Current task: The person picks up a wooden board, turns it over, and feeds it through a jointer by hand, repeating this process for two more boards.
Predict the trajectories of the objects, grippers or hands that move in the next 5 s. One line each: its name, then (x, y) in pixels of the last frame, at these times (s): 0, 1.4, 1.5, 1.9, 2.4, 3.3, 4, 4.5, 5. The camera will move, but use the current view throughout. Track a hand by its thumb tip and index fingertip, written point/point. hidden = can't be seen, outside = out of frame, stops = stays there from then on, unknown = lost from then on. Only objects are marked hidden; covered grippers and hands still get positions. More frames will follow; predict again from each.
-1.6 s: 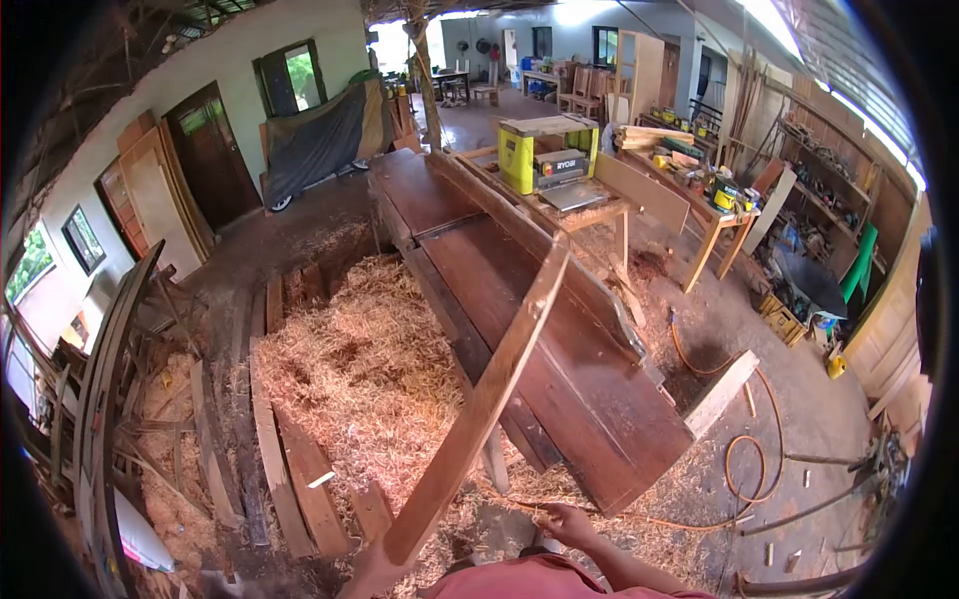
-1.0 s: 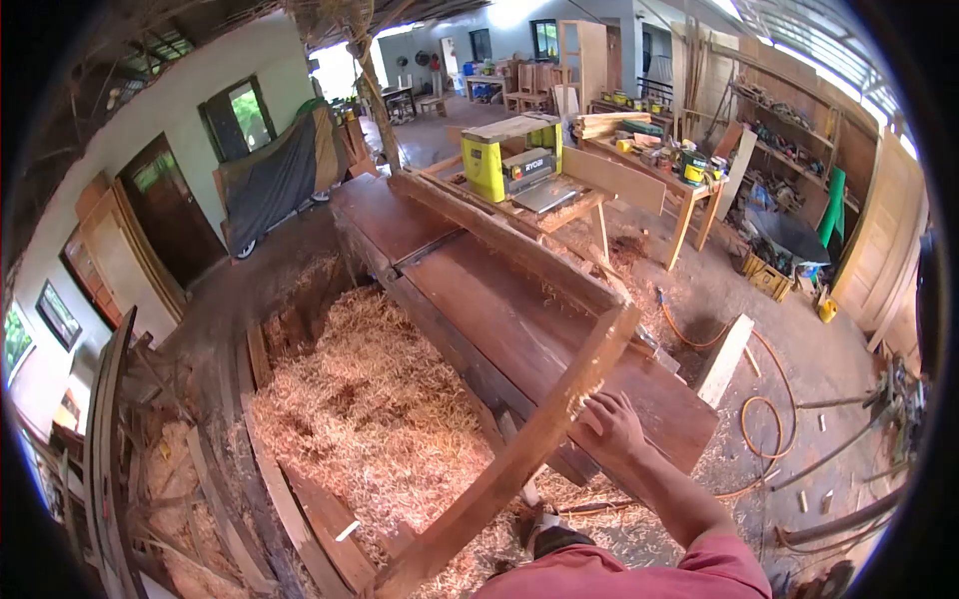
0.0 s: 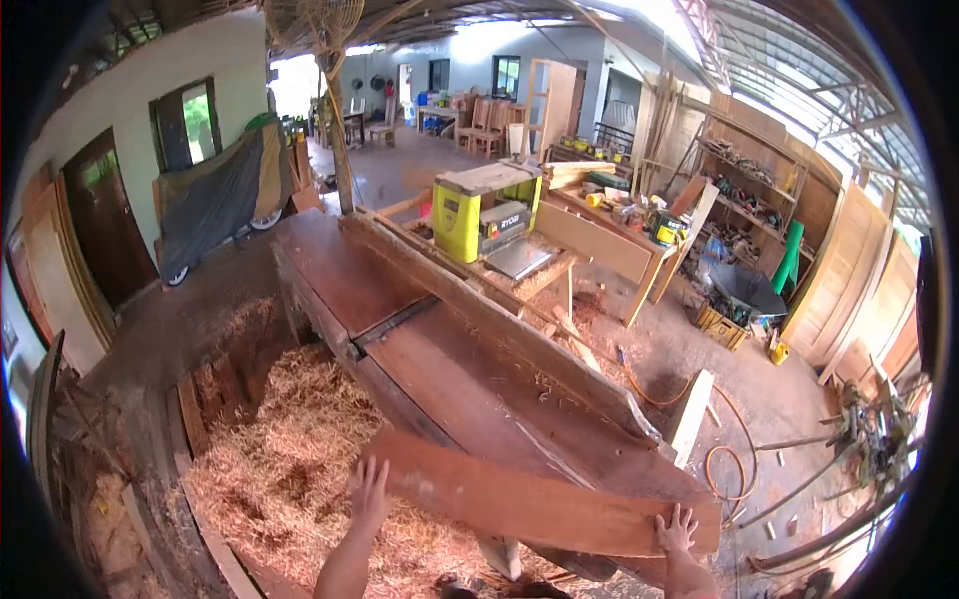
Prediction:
reddish-brown wooden board: (532, 505) (563, 408) (558, 407) (546, 402) (531, 391) (516, 377) (509, 373) stops
left hand: (384, 490)/(389, 468) (573, 395)/(549, 378) (572, 394)/(548, 377) (562, 388)/(538, 370) (547, 377)/(522, 360) (532, 366)/(508, 351) (526, 363)/(503, 348) unknown
right hand: (655, 518)/(679, 505) (661, 511)/(667, 479) (661, 506)/(666, 481) (652, 500)/(659, 477) (641, 490)/(647, 469) (627, 478)/(631, 459) (622, 473)/(626, 456) (617, 470)/(620, 452) (611, 465)/(614, 448)

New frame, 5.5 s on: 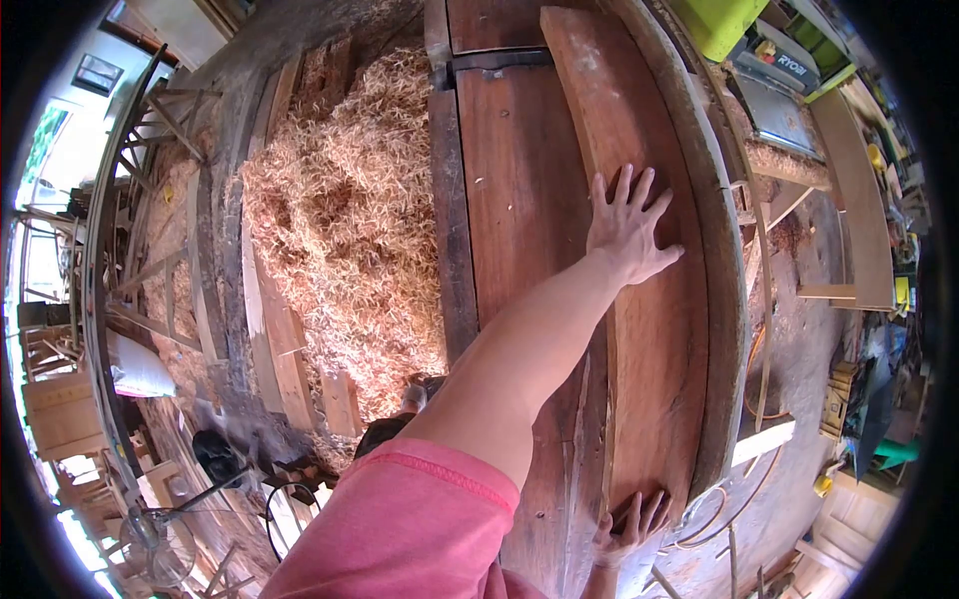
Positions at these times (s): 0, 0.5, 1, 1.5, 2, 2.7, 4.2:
reddish-brown wooden board: (644, 241) (640, 220) (639, 193) (622, 143) (607, 83) (635, 81) (585, 11)
right hand: (605, 515)/(641, 493) (603, 499)/(644, 475) (605, 475)/(647, 452) (609, 432)/(652, 410) (613, 350)/(656, 326) (613, 271)/(658, 241) (593, 152)/(636, 130)

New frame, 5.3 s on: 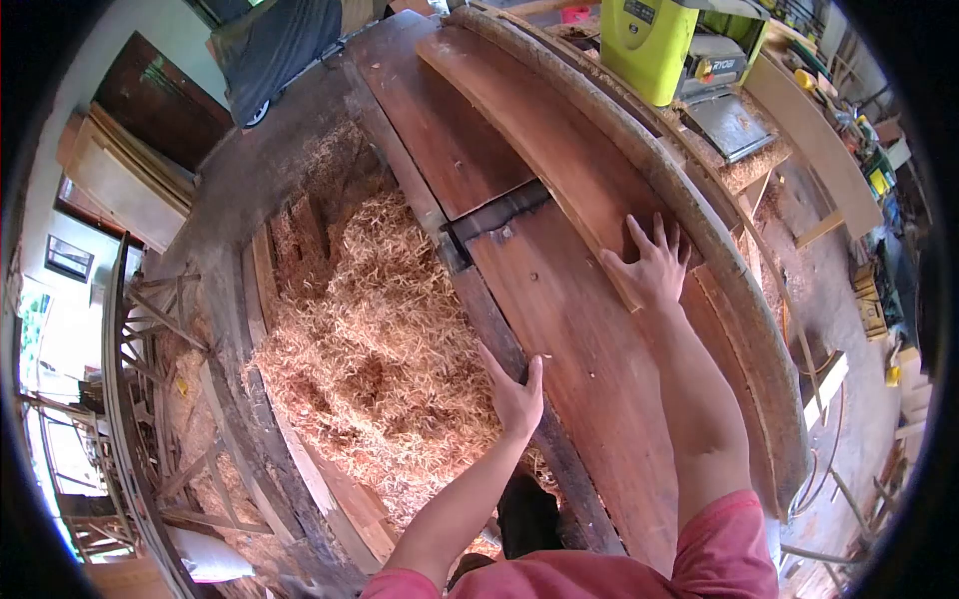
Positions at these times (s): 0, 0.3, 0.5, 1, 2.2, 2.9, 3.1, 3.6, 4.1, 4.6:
reddish-brown wooden board: (547, 129) (539, 124) (534, 120) hidden (506, 98) (490, 89) (484, 87) (469, 76) (386, 86) (390, 107)

